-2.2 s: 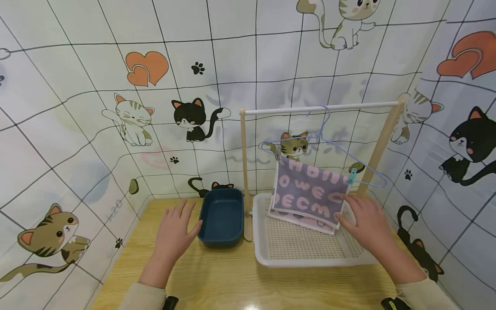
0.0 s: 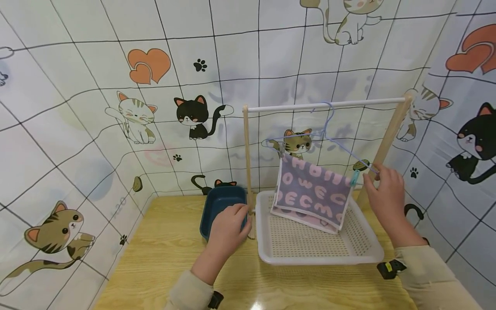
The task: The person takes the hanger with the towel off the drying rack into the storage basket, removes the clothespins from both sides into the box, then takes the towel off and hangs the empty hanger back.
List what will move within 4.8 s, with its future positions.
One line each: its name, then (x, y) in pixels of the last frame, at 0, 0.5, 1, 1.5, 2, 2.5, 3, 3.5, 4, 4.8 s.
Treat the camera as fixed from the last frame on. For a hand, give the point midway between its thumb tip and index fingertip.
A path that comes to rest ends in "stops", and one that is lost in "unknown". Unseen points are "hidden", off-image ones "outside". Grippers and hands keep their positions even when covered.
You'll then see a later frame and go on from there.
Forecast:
light blue wire hanger: (325, 138) (326, 139) (327, 130) (337, 122) (340, 127) (343, 138) (335, 152) (327, 163) (318, 174) (309, 184)
purple towel with pink letters: (312, 193) (314, 196) (312, 187) (315, 181) (317, 186) (319, 195) (315, 210) (311, 219) (309, 225) (306, 233)
gray clothespin: (282, 150) (285, 149) (286, 140) (288, 133) (287, 136) (283, 147) (276, 164) (272, 178) (265, 189) (257, 203)
turquoise clothespin: (355, 177) (356, 181) (355, 178) (363, 174) (366, 179) (373, 189) (369, 202) (365, 211) (360, 219) (354, 225)
left hand: (253, 212) (258, 209) (259, 208) (259, 207) (262, 197) (260, 197) (255, 202) (254, 211) (258, 220) (257, 211)
right hand: (374, 169) (375, 174) (376, 171) (385, 168) (390, 175) (398, 187) (394, 198) (387, 205) (380, 212) (371, 218)

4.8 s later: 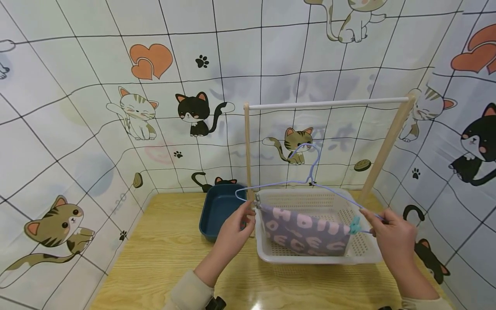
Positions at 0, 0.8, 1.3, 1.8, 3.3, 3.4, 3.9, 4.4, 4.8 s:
light blue wire hanger: (310, 183) (306, 185) (302, 190) (303, 191) (308, 188) (308, 187) (312, 183) stops
gray clothespin: (257, 201) (254, 209) (252, 213) (252, 215) (249, 217) (249, 216) (246, 216) (233, 212) (226, 209)
left hand: (257, 209) (254, 218) (252, 222) (251, 222) (246, 229) (246, 228) (242, 228) (231, 224) (228, 220)

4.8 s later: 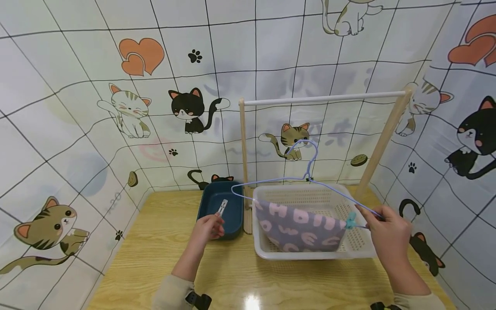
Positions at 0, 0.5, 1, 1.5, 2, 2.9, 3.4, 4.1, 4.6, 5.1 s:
light blue wire hanger: (307, 179) (304, 180) (303, 180) (302, 181) (301, 183) (300, 187) (303, 185) (309, 183) stops
purple towel with pink letters: (298, 227) (298, 228) (297, 228) (296, 228) (296, 230) (294, 232) (295, 231) (290, 231) (285, 229) (283, 229)
turquoise clothespin: (350, 220) (349, 221) (348, 221) (347, 222) (347, 223) (346, 225) (349, 224) (343, 222) (336, 222) (333, 222)
left hand: (224, 219) (220, 211) (219, 209) (229, 212) (243, 213) (252, 217) (250, 217) (244, 214) (239, 212) (239, 213)

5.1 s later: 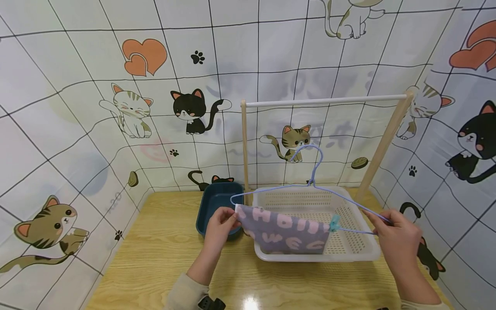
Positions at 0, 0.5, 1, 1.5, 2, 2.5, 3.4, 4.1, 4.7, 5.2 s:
light blue wire hanger: (312, 185) (310, 184) (302, 188) (294, 192) (287, 195) (282, 198) stops
purple towel with pink letters: (284, 231) (285, 230) (284, 233) (279, 234) (273, 232) (263, 227) stops
turquoise clothespin: (334, 224) (332, 222) (326, 224) (320, 226) (315, 228) (311, 229) (306, 228) (304, 230) (304, 233) (297, 227)
left hand: (239, 214) (243, 211) (261, 215) (279, 225) (292, 229) (301, 228) (313, 229) (310, 231) (309, 233) (301, 226)
right hand: (376, 218) (374, 218) (365, 220) (358, 221) (352, 223) (349, 223) (342, 224) stops

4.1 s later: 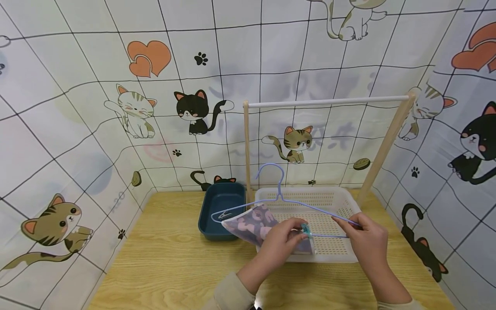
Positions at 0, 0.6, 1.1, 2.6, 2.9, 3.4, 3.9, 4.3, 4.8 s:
light blue wire hanger: (280, 201) (280, 201) (282, 201) (294, 192) (300, 188) stops
purple towel with pink letters: (262, 227) (262, 228) (265, 227) (285, 234) stops
turquoise clothespin: (305, 230) (305, 232) (299, 226) (249, 226) (238, 225) (223, 214) hidden hidden hidden
left hand: (311, 231) (311, 233) (303, 226) (250, 216) (239, 213) (228, 214) (225, 209) (234, 209) (241, 212)
right hand: (346, 225) (346, 225) (347, 226) (357, 220) (361, 218) stops

